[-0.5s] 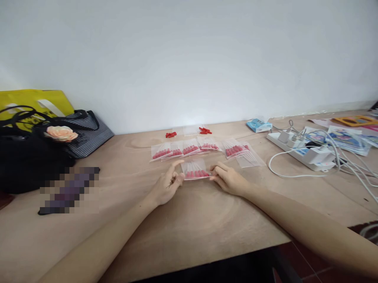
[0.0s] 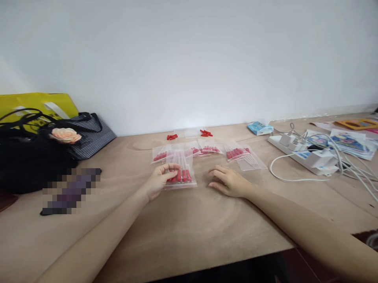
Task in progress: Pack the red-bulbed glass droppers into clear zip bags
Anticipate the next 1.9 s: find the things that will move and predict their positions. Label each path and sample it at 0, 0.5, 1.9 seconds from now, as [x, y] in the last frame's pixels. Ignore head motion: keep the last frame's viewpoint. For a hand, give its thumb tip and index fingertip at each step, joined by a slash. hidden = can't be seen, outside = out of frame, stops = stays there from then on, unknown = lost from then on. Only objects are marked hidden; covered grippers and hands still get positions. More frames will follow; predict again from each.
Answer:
clear zip bag of red-bulbed droppers: [180, 171] [180, 148] [180, 151]
clear zip bag of red-bulbed droppers: [234, 152] [234, 152] [197, 174]
left hand: [181, 172]/[180, 169] [182, 140]/[180, 139] [193, 194]/[196, 191]
right hand: [211, 184]/[209, 180] [245, 148]/[251, 147] [213, 188]/[206, 167]

